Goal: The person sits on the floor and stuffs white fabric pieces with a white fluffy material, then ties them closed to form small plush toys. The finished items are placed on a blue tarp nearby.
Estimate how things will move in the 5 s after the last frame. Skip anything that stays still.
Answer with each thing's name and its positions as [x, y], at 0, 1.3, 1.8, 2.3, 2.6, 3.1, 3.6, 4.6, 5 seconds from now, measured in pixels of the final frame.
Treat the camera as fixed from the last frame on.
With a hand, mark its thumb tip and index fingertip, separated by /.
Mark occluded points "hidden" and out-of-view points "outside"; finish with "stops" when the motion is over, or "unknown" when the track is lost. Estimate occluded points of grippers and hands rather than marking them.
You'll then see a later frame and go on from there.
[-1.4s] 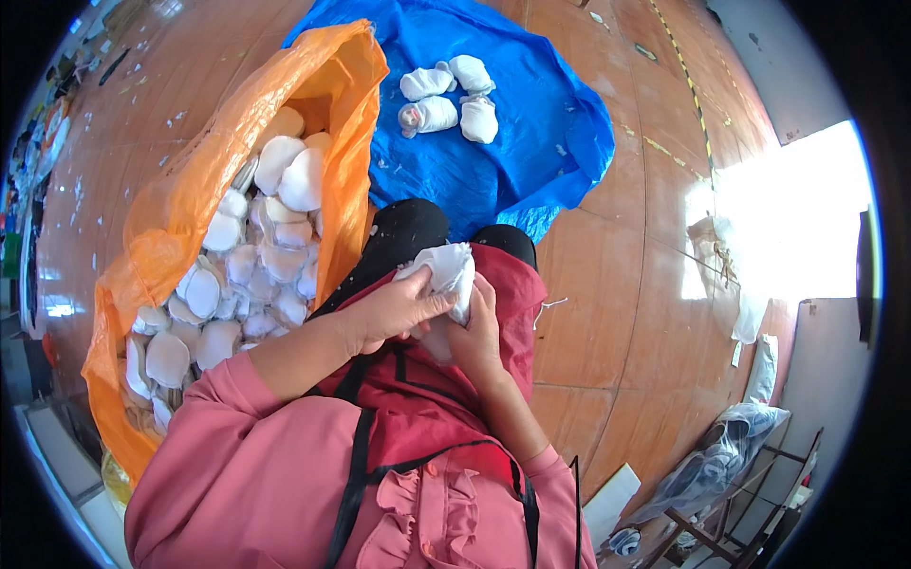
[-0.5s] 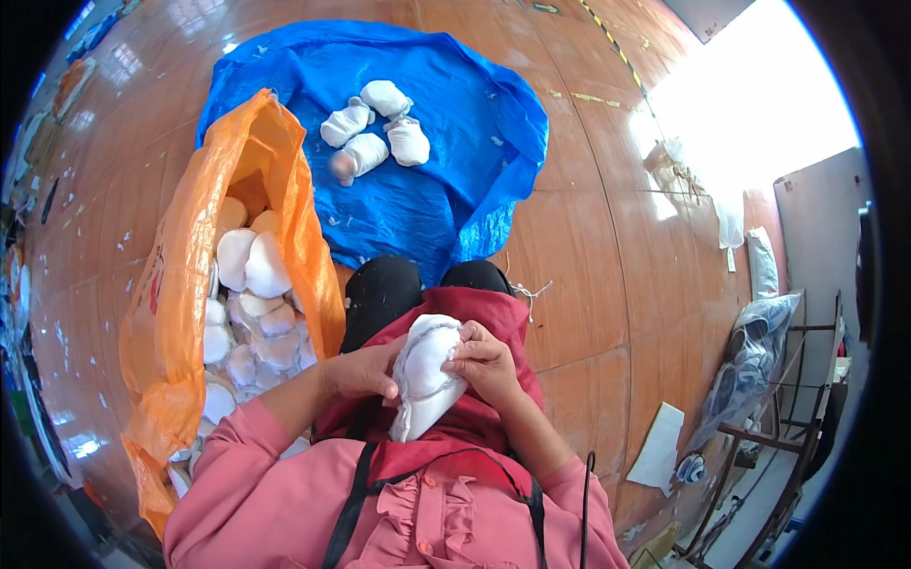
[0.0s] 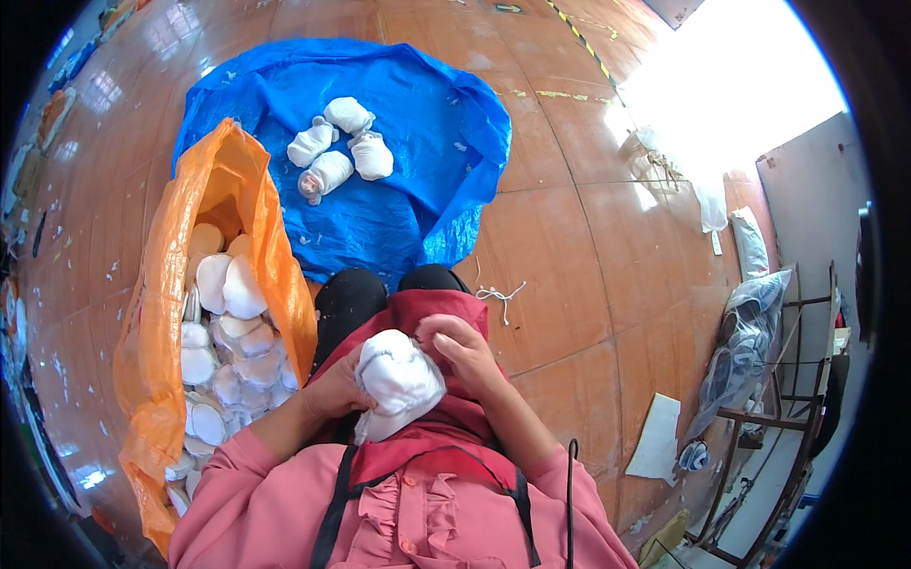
white fabric bundle: [399, 381] [417, 412] [401, 403] [392, 401] [387, 399] [389, 392] [383, 390] [390, 403] [396, 414]
left hand: [391, 406]/[399, 346] [405, 440]/[416, 401] [402, 424]/[396, 395] [386, 410]/[392, 385] [388, 409]/[385, 386] [369, 401]/[374, 397] [359, 392]/[367, 383] [380, 400]/[384, 377] [388, 411]/[392, 387]
right hand: [437, 335]/[421, 328] [434, 432]/[417, 394] [402, 411]/[397, 391] [406, 408]/[396, 389] [400, 402]/[393, 385] [412, 407]/[394, 390] [411, 404]/[378, 375] [411, 418]/[381, 368] [445, 398]/[390, 384]

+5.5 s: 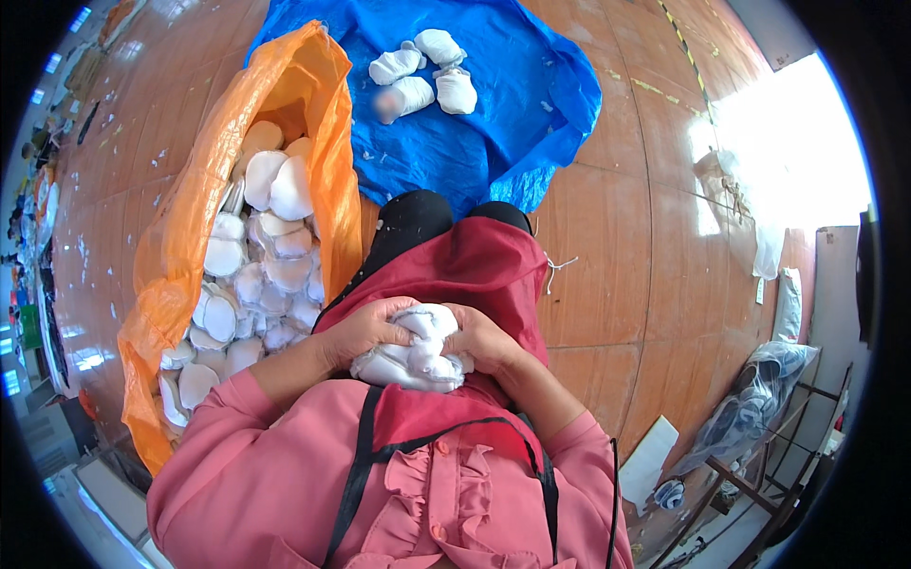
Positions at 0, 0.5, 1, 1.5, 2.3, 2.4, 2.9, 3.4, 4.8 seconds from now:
left hand: [413, 347]/[431, 319] [421, 348]/[432, 322] [414, 343]/[427, 317] [423, 334]/[430, 320] [415, 335]/[424, 330] [411, 344]/[421, 343] [397, 383]/[430, 359] [395, 384]/[436, 349] [408, 370]/[431, 347]
right hand: [434, 354]/[416, 322] [452, 352]/[430, 325] [424, 348]/[416, 317] [435, 361]/[427, 334] [438, 347]/[436, 329] [444, 363]/[438, 338] [451, 392]/[437, 340] [446, 394]/[431, 333] [432, 355]/[441, 319]

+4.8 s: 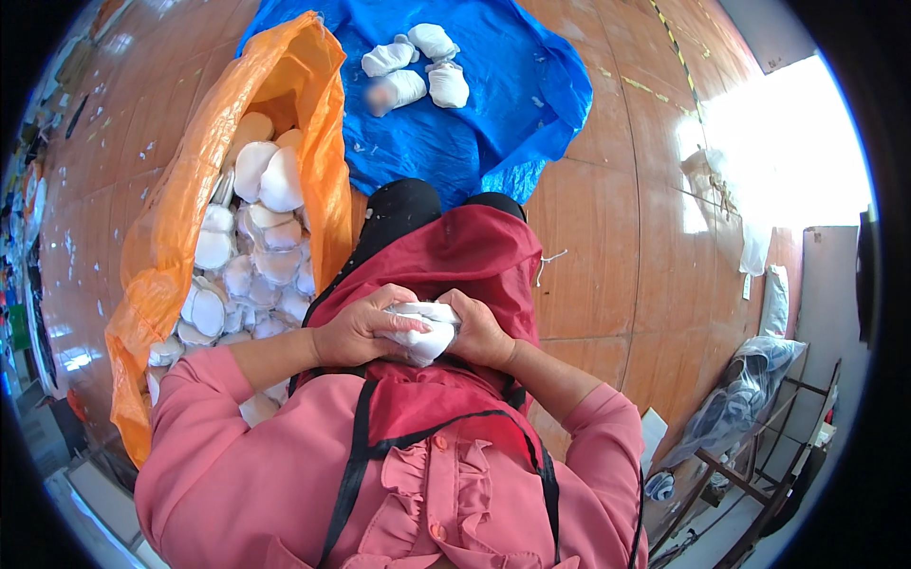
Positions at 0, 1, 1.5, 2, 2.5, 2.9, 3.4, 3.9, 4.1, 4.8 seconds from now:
white fabric bundle: [423, 330] [423, 316] [422, 308] [419, 309] [419, 308] [418, 309] [418, 311] [410, 311] [409, 314] [419, 313]
left hand: [404, 360]/[427, 335] [402, 319]/[418, 309] [404, 318]/[422, 309] [412, 312]/[408, 283] [405, 313]/[405, 285] [404, 311]/[405, 284] [405, 320]/[403, 311] [396, 304]/[392, 289] [393, 303]/[388, 289] [403, 306]/[398, 294]
right hand: [426, 345]/[435, 309] [427, 333]/[432, 293] [426, 315]/[430, 284] [425, 314]/[430, 288] [424, 316]/[428, 286] [419, 310]/[427, 288] [421, 304]/[429, 286] [414, 313]/[425, 291] [413, 312]/[425, 293] [422, 310]/[429, 294]

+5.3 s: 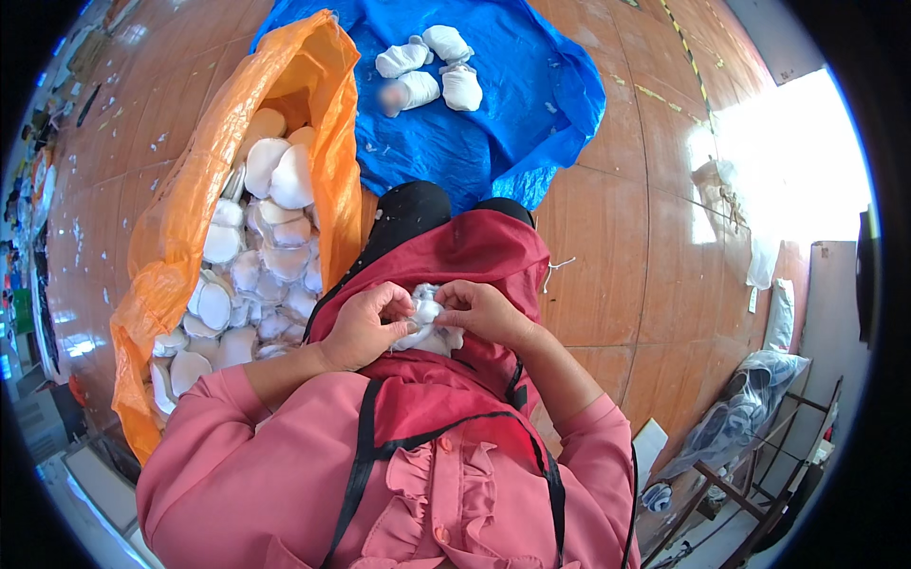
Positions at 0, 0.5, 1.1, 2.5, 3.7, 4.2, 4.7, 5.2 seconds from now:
white fabric bundle: [427, 321] [419, 320] [415, 325] [425, 324] [455, 307] [464, 311] [445, 304] [442, 309]
left hand: [412, 329]/[408, 309] [415, 326]/[409, 296] [411, 326]/[410, 307] [410, 326]/[405, 317] [438, 306]/[443, 294] [458, 316]/[459, 289] [429, 327]/[447, 299] [432, 323]/[450, 314]
right hand: [439, 318]/[437, 307] [429, 317]/[439, 307] [429, 327]/[434, 313] [444, 319]/[442, 311] [465, 282]/[454, 289] [464, 300]/[463, 288] [476, 289]/[480, 308] [470, 280]/[468, 276]

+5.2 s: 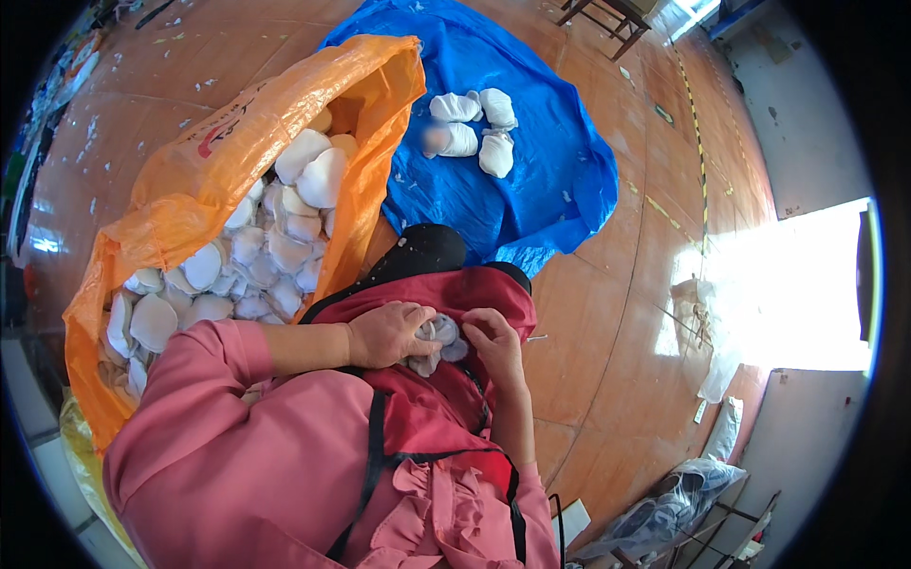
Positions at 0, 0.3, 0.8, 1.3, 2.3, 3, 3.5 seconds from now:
white fabric bundle: [436, 343] [431, 348] [426, 350] [426, 348] [428, 352] [432, 358] [417, 348]
left hand: [422, 352]/[441, 348] [421, 349]/[437, 346] [400, 344]/[426, 350] [403, 347]/[430, 344] [398, 351]/[421, 351] [405, 352]/[417, 360] [408, 339]/[420, 332]
right hand: [466, 325]/[464, 321] [445, 333]/[440, 321] [441, 341]/[438, 331] [437, 336]/[438, 331] [430, 343]/[439, 335] [454, 343]/[452, 358] [430, 330]/[434, 321]

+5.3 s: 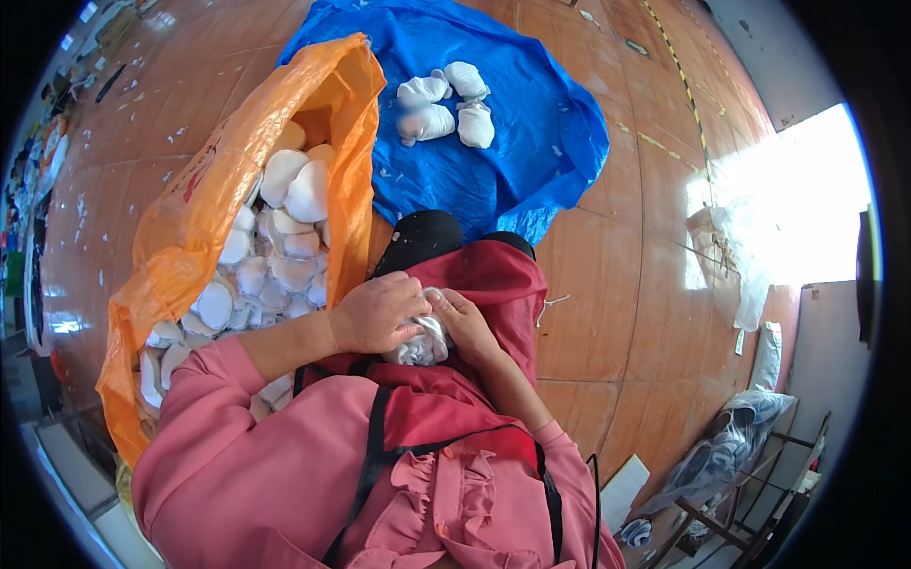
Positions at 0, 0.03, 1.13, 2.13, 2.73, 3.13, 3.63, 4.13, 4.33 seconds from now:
white fabric bundle: [423, 334] [424, 334] [423, 324] [448, 317] [437, 314] [428, 330] [440, 334] [438, 338] [432, 343]
left hand: [415, 329]/[422, 313] [416, 328]/[424, 312] [422, 327]/[423, 315] [455, 348]/[452, 335] [431, 320]/[438, 292] [421, 324]/[432, 296] [436, 333]/[432, 307] [429, 342]/[403, 330] [417, 353]/[392, 340]
right hand: [436, 292]/[419, 299] [437, 291]/[420, 299] [426, 299]/[417, 299] [448, 319]/[440, 310] [464, 279]/[456, 261] [434, 311]/[441, 283] [447, 299]/[454, 291] [446, 303]/[453, 303] [442, 309]/[446, 309]

